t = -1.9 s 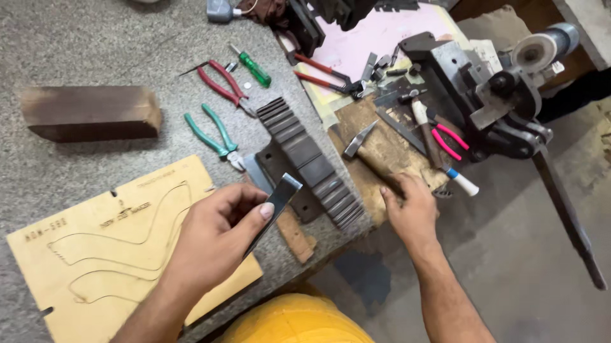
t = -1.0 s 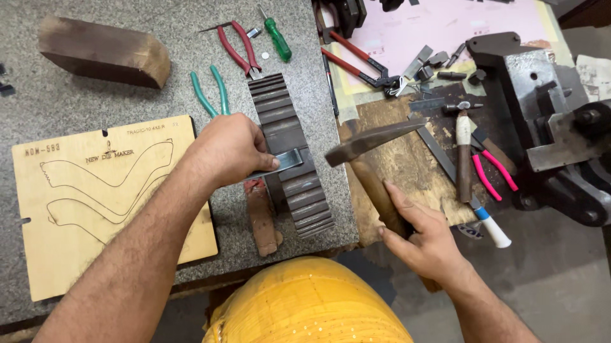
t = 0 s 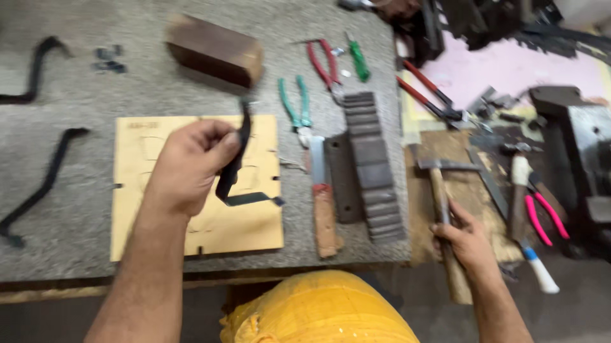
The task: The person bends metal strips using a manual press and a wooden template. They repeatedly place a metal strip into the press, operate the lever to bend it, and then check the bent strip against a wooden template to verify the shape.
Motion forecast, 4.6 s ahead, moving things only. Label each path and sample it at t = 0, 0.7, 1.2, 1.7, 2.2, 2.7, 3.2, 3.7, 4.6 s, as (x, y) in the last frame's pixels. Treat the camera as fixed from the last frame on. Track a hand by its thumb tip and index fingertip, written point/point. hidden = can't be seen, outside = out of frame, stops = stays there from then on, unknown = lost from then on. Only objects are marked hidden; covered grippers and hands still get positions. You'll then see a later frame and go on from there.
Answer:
large wooden-handled hammer: (444, 219) (405, 258) stops
bent dark metal strip: (225, 191) (181, 202) (194, 196) (193, 196) (192, 198) (176, 197) (175, 197) (162, 193) (181, 208)
left hand: (237, 138)/(241, 138) (131, 189)/(131, 178) (121, 173)/(120, 162) (121, 168)/(119, 156) (115, 169)/(117, 151) (117, 177)/(153, 148) (122, 182)/(155, 148) (111, 174)/(134, 138) (159, 197)/(169, 185)
right hand: (436, 227)/(444, 196) (190, 220)/(189, 198) (207, 195)/(197, 189) (213, 196)/(193, 188) (211, 196)/(191, 189) (211, 200)/(192, 194) (207, 200)/(191, 194) (205, 201)/(187, 194) (190, 211)/(178, 195)

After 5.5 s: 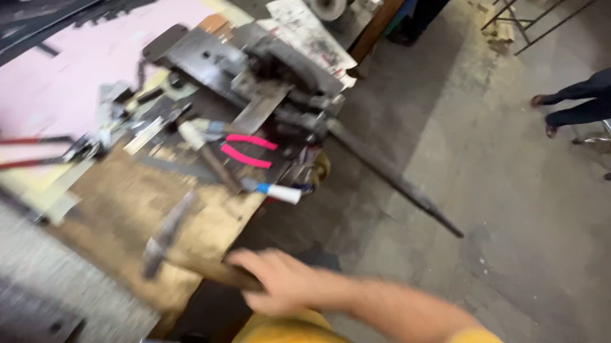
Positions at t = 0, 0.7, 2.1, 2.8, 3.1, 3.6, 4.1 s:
large wooden-handled hammer: (215, 270) (414, 200) (285, 230) (203, 320) stops
bent dark metal strip: hidden (346, 184) outside outside outside outside outside
left hand: (175, 311)/(168, 300) (353, 169)/(346, 161) outside outside outside outside outside
right hand: (253, 290)/(238, 264) (407, 223)/(424, 191) (296, 252)/(281, 211) outside outside outside outside

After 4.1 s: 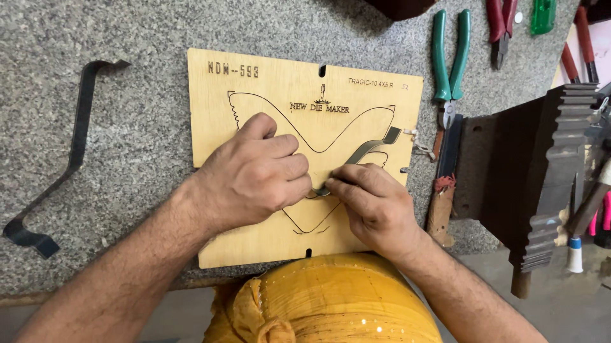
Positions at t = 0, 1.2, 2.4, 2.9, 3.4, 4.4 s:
left hand: (302, 180)/(283, 187) (234, 136)/(259, 99) (219, 159)/(217, 118) (237, 165)/(227, 143) (253, 175)/(248, 155) (282, 188)/(275, 160)
right hand: (344, 192)/(329, 180) (342, 199)/(317, 188) (340, 193)/(318, 182) (340, 193)/(317, 179) (337, 201)/(325, 180) (334, 202)/(328, 180)

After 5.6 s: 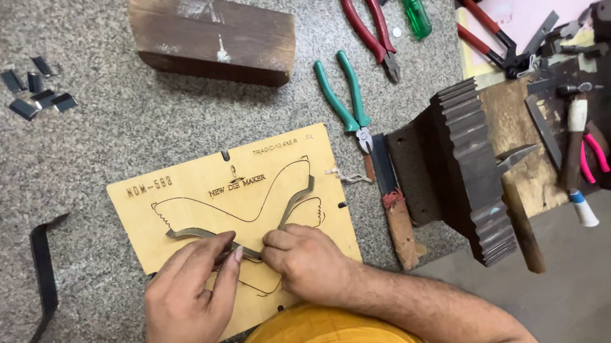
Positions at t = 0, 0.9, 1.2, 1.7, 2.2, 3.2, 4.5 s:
bent dark metal strip: (253, 254) (30, 237) outside stops
bent dark metal strip: (48, 303) (48, 303) (48, 303) (3, 298) (194, 272) (224, 261) (264, 236)
left hand: (237, 252)/(227, 234) outside outside outside (192, 296)/(182, 285) (222, 280)/(221, 275) (252, 266)/(255, 250)
right hand: (284, 266)/(265, 252) (4, 286)/outside outside (291, 284)/(289, 274) (319, 283)/(319, 276) (383, 296)/(383, 287) (335, 292)/(336, 283)

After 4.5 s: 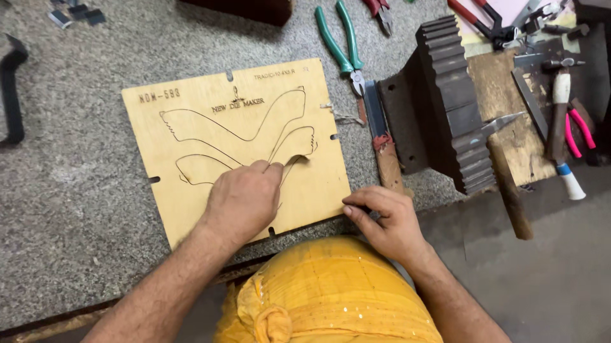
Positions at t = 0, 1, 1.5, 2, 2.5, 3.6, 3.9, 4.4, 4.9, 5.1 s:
bent dark metal strip: (284, 170) (294, 184) (293, 188) (293, 188) (294, 188) (376, 172) (489, 146) (537, 138) (546, 66) (541, 71)
engraved wooden template board: (243, 154) (252, 149) (253, 134) stops
long steel press lever: hidden hidden hidden hidden hidden hidden outside outside (609, 231) (599, 237)
left hand: (272, 185)/(276, 175) (294, 209)/(290, 185) (294, 209)/(288, 191) (296, 211)/(288, 192) (294, 213)/(286, 188) (372, 195)/(379, 165) (508, 152)/(500, 149) (595, 87)/(587, 85) (559, 66)/(555, 64) (553, 68)/(547, 67)
right hand: (349, 211)/(350, 202) (341, 210)/(332, 194) (331, 181)/(324, 165) (330, 180)/(324, 162) (327, 176)/(321, 158) (399, 175)/(405, 166) (521, 164)/(540, 145) (600, 222)/outside (587, 268)/(602, 285) (575, 267)/(584, 279)

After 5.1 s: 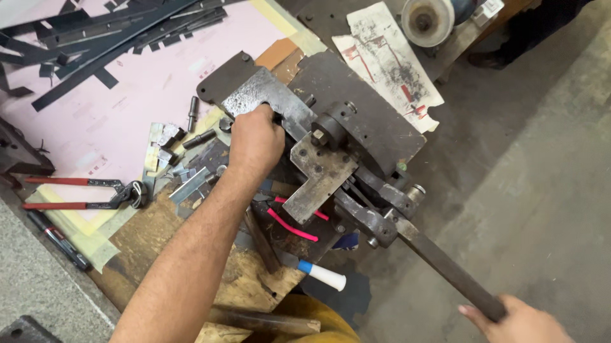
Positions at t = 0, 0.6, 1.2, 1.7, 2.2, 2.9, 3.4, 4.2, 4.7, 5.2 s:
bent dark metal strip: (278, 117) (283, 120) (275, 116) (277, 115) (157, 265) outside outside outside outside outside
long steel press lever: (458, 277) (457, 279) (447, 263) (440, 266) (437, 291) hidden hidden hidden hidden hidden
left hand: (271, 123)/(270, 120) (273, 125)/(273, 122) (271, 125)/(270, 123) (273, 120)/(271, 115) outside outside outside outside outside outside
right hand: (463, 308)/(489, 308) (467, 309)/(475, 302) (472, 309)/(478, 302) (451, 302)/(460, 290) (363, 311)/(371, 295) outside outside outside outside outside

